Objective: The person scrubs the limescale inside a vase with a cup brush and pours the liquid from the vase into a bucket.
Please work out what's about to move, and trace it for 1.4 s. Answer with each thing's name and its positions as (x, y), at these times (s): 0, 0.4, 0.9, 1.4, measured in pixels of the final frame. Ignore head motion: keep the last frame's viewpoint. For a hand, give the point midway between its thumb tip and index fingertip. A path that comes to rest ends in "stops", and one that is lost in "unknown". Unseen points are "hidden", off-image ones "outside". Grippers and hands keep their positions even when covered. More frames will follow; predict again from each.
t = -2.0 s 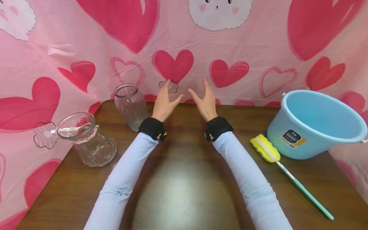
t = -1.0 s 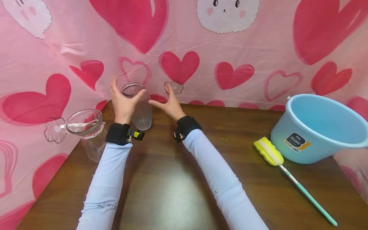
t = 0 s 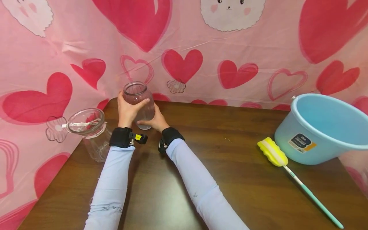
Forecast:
tall ribbed glass vase: (140, 105) (140, 105) (145, 102) (161, 101)
left hand: (132, 93) (133, 95) (140, 93) (156, 90)
right hand: (143, 111) (144, 112) (148, 110) (164, 105)

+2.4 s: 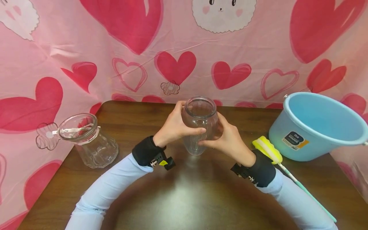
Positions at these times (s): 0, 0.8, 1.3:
tall ribbed glass vase: (199, 125) (205, 145) (205, 145)
left hand: (197, 117) (205, 139) (205, 141)
right hand: (204, 128) (212, 149) (211, 151)

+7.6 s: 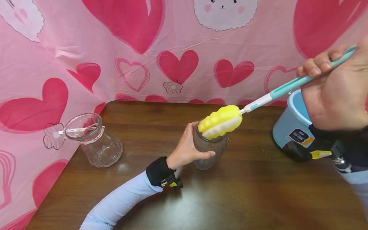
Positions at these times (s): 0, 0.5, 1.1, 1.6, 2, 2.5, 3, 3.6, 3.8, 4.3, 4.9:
yellow sponge cup brush with teal handle: (266, 100) (248, 103) (231, 113) (219, 125) (214, 131) (217, 122) (231, 110) (224, 124) (219, 130) (215, 134) (215, 130)
right hand: (353, 46) (317, 45) (273, 69) (240, 91) (228, 105) (239, 84) (279, 62) (262, 100) (243, 108) (226, 115) (226, 112)

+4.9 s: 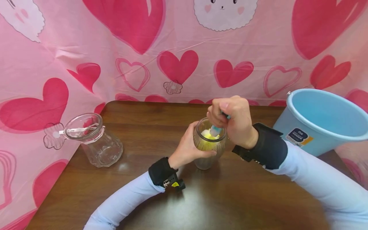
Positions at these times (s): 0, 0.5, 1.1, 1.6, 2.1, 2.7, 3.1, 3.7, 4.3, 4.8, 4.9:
yellow sponge cup brush with teal handle: (215, 130) (216, 124) (216, 130) (215, 133) (218, 125) (219, 117) (216, 128) (214, 133) (219, 125) (224, 115) (224, 115)
right hand: (226, 112) (226, 104) (219, 106) (218, 112) (220, 94) (218, 75) (218, 93) (218, 103) (230, 82) (242, 66) (242, 67)

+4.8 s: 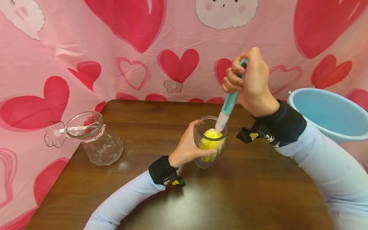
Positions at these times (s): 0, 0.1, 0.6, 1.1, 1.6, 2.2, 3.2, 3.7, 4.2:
yellow sponge cup brush with teal handle: (225, 114) (225, 114) (218, 129) (215, 134) (222, 128) (235, 115) (219, 130) (217, 133) (225, 125)
right hand: (244, 64) (244, 66) (234, 91) (227, 104) (247, 92) (284, 73) (242, 104) (233, 109) (253, 101)

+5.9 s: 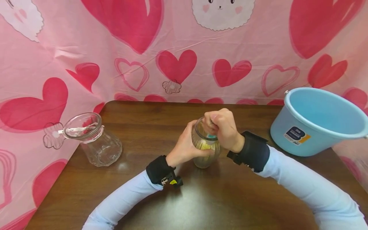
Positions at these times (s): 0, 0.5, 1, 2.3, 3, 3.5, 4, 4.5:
yellow sponge cup brush with teal handle: (210, 137) (213, 128) (210, 127) (209, 131) (220, 114) (219, 116) (214, 128) (213, 131)
right hand: (217, 122) (219, 108) (198, 94) (205, 104) (224, 67) (225, 69) (219, 91) (220, 97)

